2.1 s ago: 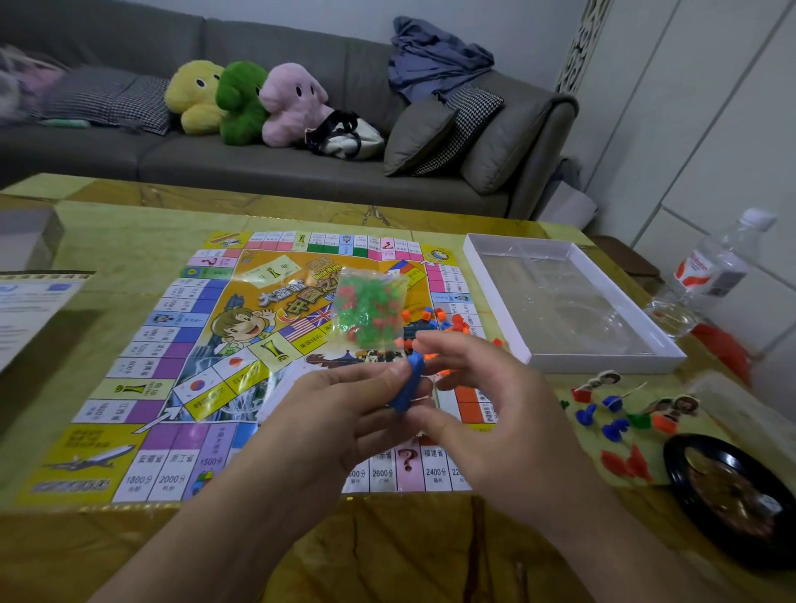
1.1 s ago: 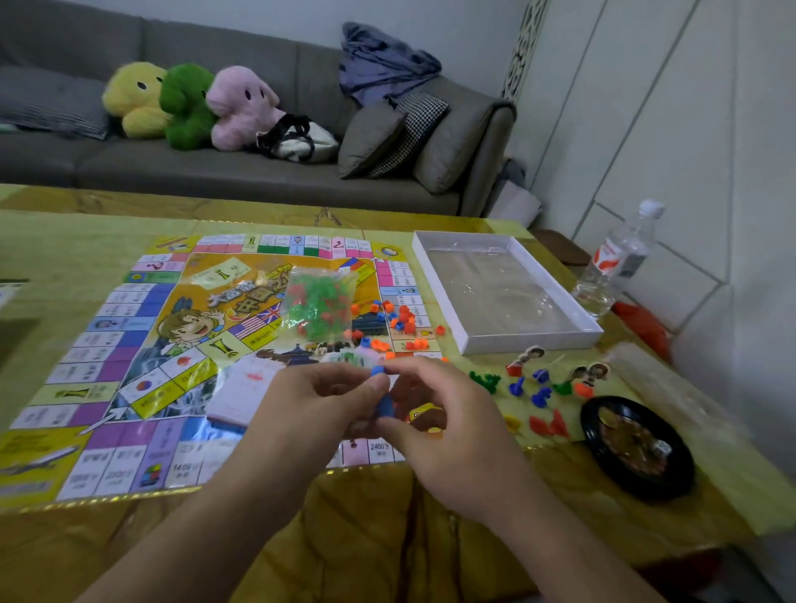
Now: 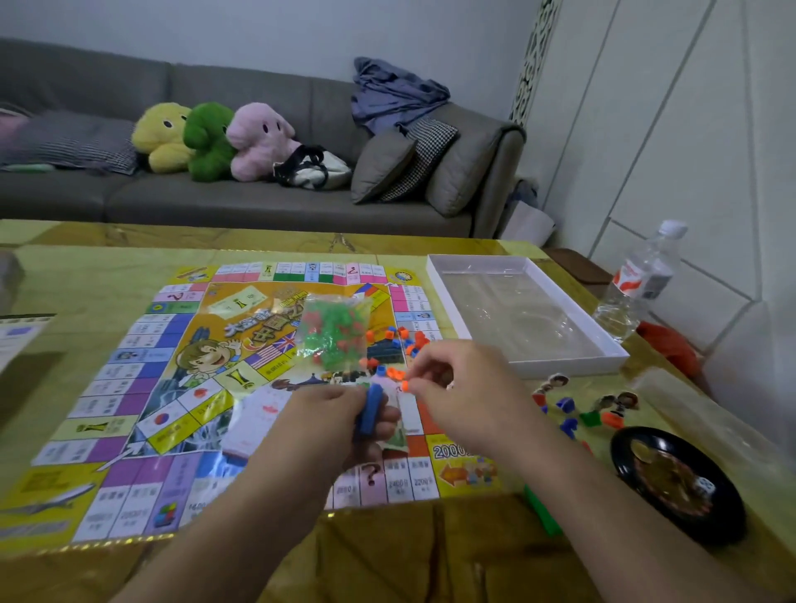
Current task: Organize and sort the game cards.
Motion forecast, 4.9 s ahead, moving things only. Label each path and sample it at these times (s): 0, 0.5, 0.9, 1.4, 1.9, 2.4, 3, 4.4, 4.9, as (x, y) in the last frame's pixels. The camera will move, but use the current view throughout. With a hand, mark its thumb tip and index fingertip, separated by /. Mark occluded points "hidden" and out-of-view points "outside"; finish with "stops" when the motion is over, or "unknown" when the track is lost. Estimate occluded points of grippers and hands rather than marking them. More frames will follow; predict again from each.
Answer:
stack of blue plastic game pieces: (371, 410) (332, 376) (345, 375) (362, 396) (362, 407) (328, 384) (327, 374) (350, 384) (307, 377)
left hand: (357, 391)/(383, 405) (335, 368)/(344, 369) (344, 370)/(358, 376) (362, 392)/(367, 409) (372, 413)/(360, 419) (347, 383)/(350, 394) (342, 375)/(346, 377) (366, 386)/(367, 384) (338, 354)/(347, 373)
right hand: (416, 379)/(412, 383) (379, 364)/(382, 367) (361, 375)/(370, 363) (356, 407)/(375, 395) (361, 416)/(367, 412) (419, 346)/(413, 349) (401, 348)/(394, 349) (356, 375)/(372, 376) (409, 335)/(398, 331)

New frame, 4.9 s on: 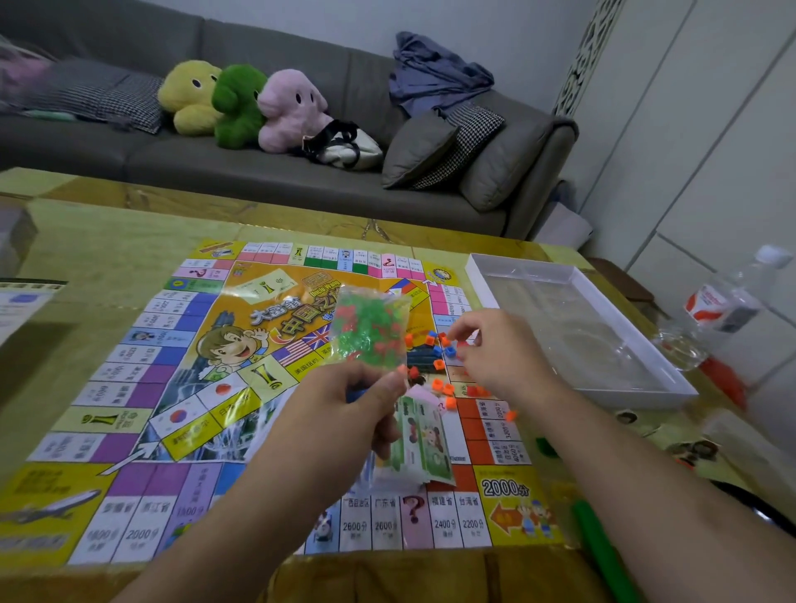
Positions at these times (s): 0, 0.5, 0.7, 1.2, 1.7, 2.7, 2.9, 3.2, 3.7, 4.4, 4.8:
stack of blue plastic game pieces: (358, 395) (352, 387) (384, 375) (419, 402) (418, 401) (437, 408) (441, 411) (432, 412) (406, 427) (371, 394) (414, 426)
left hand: (397, 372)/(405, 395) (386, 369)/(396, 385) (375, 374)/(393, 376) (416, 413)/(431, 411) (410, 407)/(429, 406) (421, 410)/(436, 413) (428, 411)/(442, 417) (420, 412)/(438, 420) (421, 388)/(437, 422) (381, 373)/(399, 387) (421, 404)/(445, 422)
right hand: (458, 347)/(447, 340) (437, 340)/(429, 338) (437, 340)/(431, 337) (430, 410)/(440, 389) (424, 413)/(426, 392) (457, 400)/(432, 377) (459, 399)/(427, 379) (441, 407)/(421, 382) (424, 409)/(404, 373) (438, 332)/(425, 330) (445, 408)/(435, 412)

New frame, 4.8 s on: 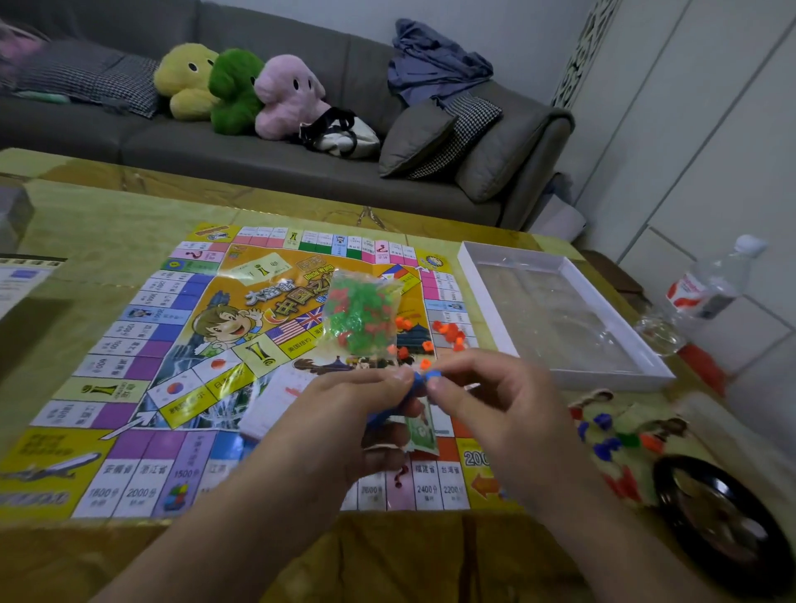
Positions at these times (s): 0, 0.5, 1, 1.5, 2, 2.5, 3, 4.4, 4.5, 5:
stack of blue plastic game pieces: (400, 397) (444, 413) (435, 443) (423, 408) (426, 424) (441, 441) (528, 487) (607, 546) stops
left hand: (408, 377)/(430, 394) (443, 414)/(453, 429) (435, 444)/(441, 465) (435, 389)/(454, 409) (432, 397)/(465, 402) (437, 412)/(465, 418) (530, 466)/(552, 466) (511, 491)/(529, 489) (497, 487)/(517, 487) (409, 411)/(427, 412)
right hand: (431, 380)/(421, 383) (444, 424)/(455, 421) (446, 459)/(467, 462) (446, 411)/(454, 383) (420, 479)/(435, 376) (435, 501)/(444, 384) (525, 484)/(544, 465) (620, 509)/(603, 499) (623, 494)/(604, 479) (461, 371)/(447, 358)

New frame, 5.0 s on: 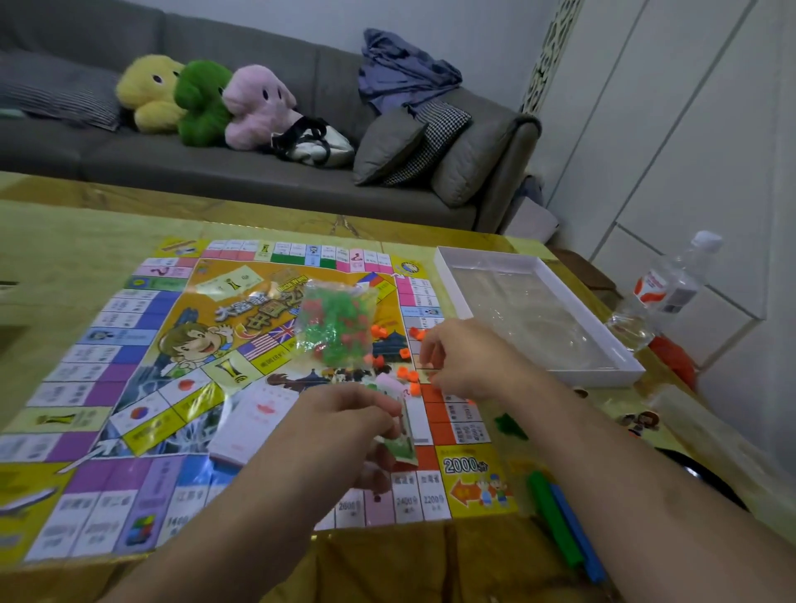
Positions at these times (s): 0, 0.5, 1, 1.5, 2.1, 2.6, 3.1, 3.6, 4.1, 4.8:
stack of red plastic game pieces: hidden (375, 378) (349, 378) (381, 371) (388, 387) (373, 389) (368, 385) (395, 398) (397, 418) (368, 385)
left hand: (380, 421)/(398, 421) (385, 382)/(397, 399) (338, 389)/(343, 380) (368, 391)/(373, 375) (386, 411)/(392, 393) (373, 403)/(375, 385) (365, 395)/(366, 376) (383, 412)/(388, 393) (390, 433)/(394, 418) (364, 395)/(369, 400)
right hand: (436, 376)/(421, 363) (379, 399)/(378, 365) (377, 364)/(375, 353) (392, 379)/(393, 363) (395, 394)/(394, 387) (440, 348)/(429, 339) (422, 352)/(413, 348) (401, 406)/(392, 388) (415, 419)/(399, 410) (429, 339)/(428, 320)

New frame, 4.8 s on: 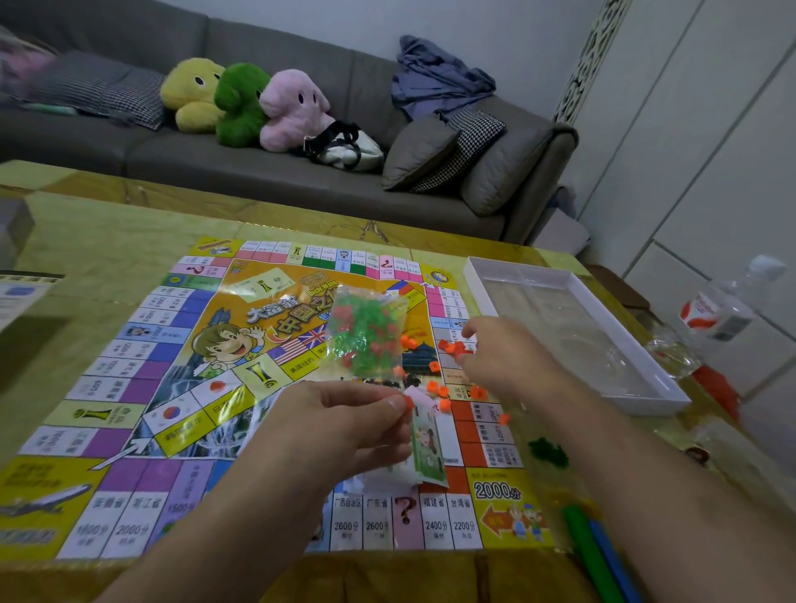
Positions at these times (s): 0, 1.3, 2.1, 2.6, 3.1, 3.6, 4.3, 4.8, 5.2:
stack of red plastic game pieces: (407, 403) (444, 414) (446, 439) (439, 420) (436, 413) (451, 426) (442, 421) (413, 423) (395, 389)
left hand: (401, 412)/(407, 419) (431, 430)/(438, 418) (435, 457)/(442, 435) (426, 423)/(435, 416) (430, 435)/(436, 410) (439, 443)/(442, 417) (435, 449)/(438, 418) (414, 403)/(425, 413) (404, 393)/(413, 402)
right hand: (461, 354)/(460, 333) (466, 423)/(442, 394) (461, 437)/(438, 420) (462, 445)/(468, 417) (465, 421)/(468, 395) (455, 435)/(468, 413) (443, 427)/(456, 406) (452, 407)/(442, 394) (496, 366)/(494, 363)

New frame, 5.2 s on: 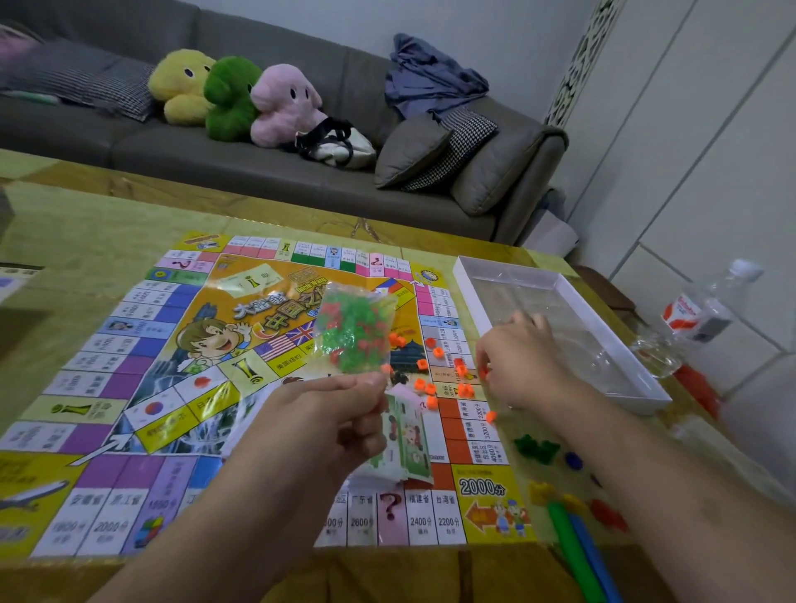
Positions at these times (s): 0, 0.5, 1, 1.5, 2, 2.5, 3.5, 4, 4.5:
stack of red plastic game pieces: (379, 385) (372, 380) (390, 393) (388, 420) (398, 410) (373, 418) (397, 417) (388, 412) (396, 417)
left hand: (388, 390)/(397, 399) (376, 380)/(386, 381) (382, 397)/(399, 383) (414, 425)/(413, 405) (410, 417)/(409, 408) (411, 413)/(410, 415) (400, 413)/(411, 425) (413, 426)/(411, 420) (410, 422)/(418, 420)
right hand: (482, 364)/(480, 361) (453, 355)/(451, 356) (422, 392)/(422, 378) (415, 430)/(411, 421) (423, 422)/(420, 399) (418, 435)/(407, 414) (425, 422)/(421, 410) (424, 436)/(450, 423) (431, 431)/(438, 401)

